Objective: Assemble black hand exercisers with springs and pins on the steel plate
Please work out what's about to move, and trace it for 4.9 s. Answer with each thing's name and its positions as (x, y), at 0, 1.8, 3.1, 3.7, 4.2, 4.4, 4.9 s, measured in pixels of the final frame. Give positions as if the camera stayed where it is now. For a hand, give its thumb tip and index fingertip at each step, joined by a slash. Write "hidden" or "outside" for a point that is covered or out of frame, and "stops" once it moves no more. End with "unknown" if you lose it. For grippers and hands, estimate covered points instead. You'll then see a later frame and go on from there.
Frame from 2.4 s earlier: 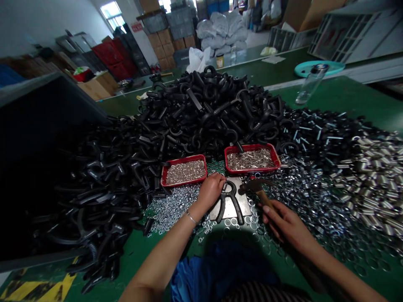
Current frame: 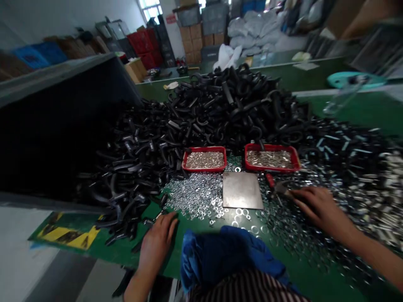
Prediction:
wooden-handled hammer: (298, 199) (330, 218) stops
right hand: (297, 202)/(290, 195) (360, 182)/(360, 183) (253, 192)/(250, 193) (256, 192)/(255, 194) stops

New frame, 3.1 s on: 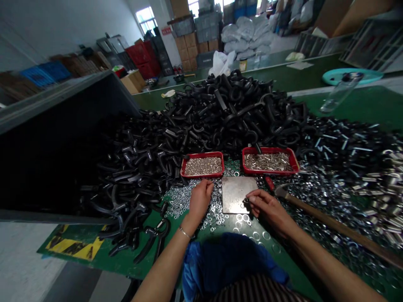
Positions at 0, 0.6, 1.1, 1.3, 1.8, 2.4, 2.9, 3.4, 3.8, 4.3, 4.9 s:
silver coil spring: (247, 204) (252, 202) (251, 203) (251, 204) (250, 202) (253, 200) (260, 190) (260, 189) (259, 194) (250, 192) (225, 186)
single black plastic handle: hidden hidden hidden hidden hidden hidden hidden (159, 163) (240, 199) (241, 215) (233, 200)
left hand: (215, 185)/(216, 184) (242, 195)/(242, 193) (244, 197)/(241, 200) (244, 200)/(243, 199) (248, 200)/(247, 197) (249, 201)/(250, 199) (189, 177)/(187, 169) (171, 166)/(163, 158) (242, 200)/(242, 188) (249, 196)/(249, 199) (236, 185)/(238, 191)
right hand: (250, 198)/(247, 198) (253, 198)/(253, 200) (251, 200)/(252, 202) (252, 198)/(253, 201) (253, 197)/(254, 202) (256, 198)/(256, 200) (260, 194)/(257, 187) (257, 190)/(259, 187) (258, 194)/(258, 191) (254, 196)/(251, 194) (249, 214)/(248, 216)

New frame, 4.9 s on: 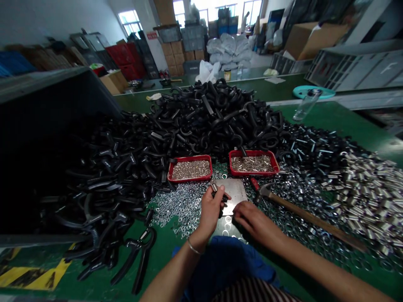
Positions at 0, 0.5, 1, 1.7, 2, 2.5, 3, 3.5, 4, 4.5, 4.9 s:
silver coil spring: (214, 188) (224, 191) (222, 183) (224, 179) (225, 179) (228, 179) (230, 180) (232, 181) (229, 180) (230, 181) (226, 179)
single black plastic handle: (222, 201) (233, 199) (234, 201) (238, 195) (237, 196) (235, 199) (237, 200) (238, 205) (237, 201) (234, 206) (233, 194)
adjusting screw with black knob: hidden hidden hidden (309, 159) (252, 184) (242, 190) (240, 188) (242, 189) (242, 192) (238, 195) (238, 191)
left hand: (225, 187)/(226, 192) (230, 189)/(232, 193) (229, 180)/(231, 184) (230, 178)/(233, 182) unknown
right hand: (238, 214)/(237, 216) (238, 199)/(236, 200) (249, 200)/(242, 188) (306, 163)/(307, 163) (266, 188)/(263, 181) (251, 195)/(246, 188) (240, 188)/(242, 199) (243, 189)/(239, 210) (239, 197)/(244, 199) (239, 194)/(239, 211) (237, 197)/(242, 193)

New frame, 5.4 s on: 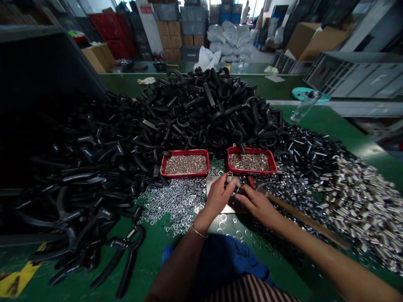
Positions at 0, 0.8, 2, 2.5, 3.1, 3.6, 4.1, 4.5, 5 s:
silver coil spring: (229, 179) (230, 181) (228, 180) (231, 184) (231, 185) (227, 182) (233, 184) (233, 187) (231, 189)
single black plastic handle: (234, 200) (235, 198) (234, 201) (236, 210) (236, 205) (235, 200) (235, 205) (233, 201) (227, 207)
adjusting screw with black knob: (238, 190) (240, 192) (241, 192) (243, 195) (242, 194) (241, 193) (245, 196) (247, 200) (243, 204)
left hand: (235, 180)/(233, 184) (236, 181)/(235, 187) (236, 181)/(235, 185) (238, 184)/(238, 188) (238, 184)/(238, 188) (235, 182)/(236, 186) (242, 185)/(242, 187) (241, 187)/(240, 191) (229, 186)/(242, 195)
right hand: (238, 194)/(238, 200) (243, 187)/(239, 212) (240, 197)/(244, 194) (246, 190)/(240, 205) (246, 190)/(241, 207) (240, 198)/(243, 193) (249, 193)/(244, 215) (252, 194)/(243, 215) (249, 205)/(242, 211)

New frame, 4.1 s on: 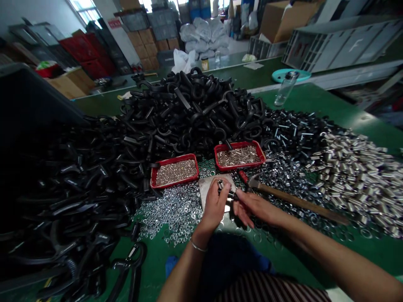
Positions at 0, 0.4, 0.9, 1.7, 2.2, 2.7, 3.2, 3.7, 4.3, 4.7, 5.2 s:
silver coil spring: (220, 185) (221, 187) (219, 190) (224, 192) (230, 188) (238, 198) (236, 207) (234, 206) (234, 208) (234, 211) (235, 214)
single black plastic handle: (230, 203) (228, 200) (223, 207) (227, 208) (222, 196) (214, 194) (217, 192) stops
adjusting screw with black knob: (234, 194) (233, 197) (228, 202) hidden hidden hidden hidden hidden hidden hidden hidden
left hand: (228, 184)/(230, 186) (228, 186)/(229, 190) (215, 187)/(231, 194) (224, 193)/(235, 195) (221, 175)/(224, 181) (225, 189)/(228, 185) (234, 209)/(233, 206) (230, 209)/(228, 208) (231, 211)/(229, 209) (230, 213)/(228, 211) (232, 216)/(232, 215)
right hand: (236, 191)/(236, 213) (239, 191)/(235, 213) (237, 203)/(234, 209) (228, 210)/(228, 209) (232, 198)/(235, 206) (242, 201)/(241, 206) (242, 213)/(237, 203) (241, 210)/(238, 201) (242, 208)/(241, 216) (240, 208)/(239, 220) (238, 210)/(238, 232)

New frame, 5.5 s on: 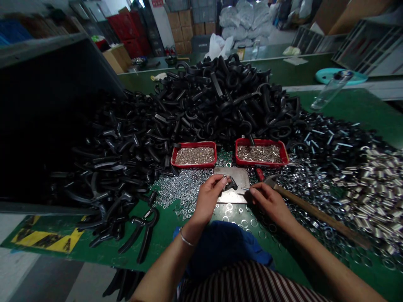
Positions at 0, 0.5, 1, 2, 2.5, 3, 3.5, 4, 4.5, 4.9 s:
silver coil spring: (248, 193) (240, 195) (245, 205) (269, 233) (281, 237) (292, 241) (239, 232) (233, 219) (245, 203) (248, 200)
adjusting screw with black knob: (225, 179) (239, 175) stops
left hand: (226, 180)/(229, 179) (238, 194)/(234, 191) (244, 207)/(245, 203) (253, 205)/(253, 206) (320, 220)/(301, 209) (298, 204)/(295, 208) (162, 182)/(164, 179) (195, 182)/(194, 179) (201, 181)/(202, 181) (200, 179)/(200, 178)
right hand: (250, 189)/(249, 192) (244, 196)/(242, 200) (248, 202)/(244, 205) (273, 230)/(263, 227) unknown

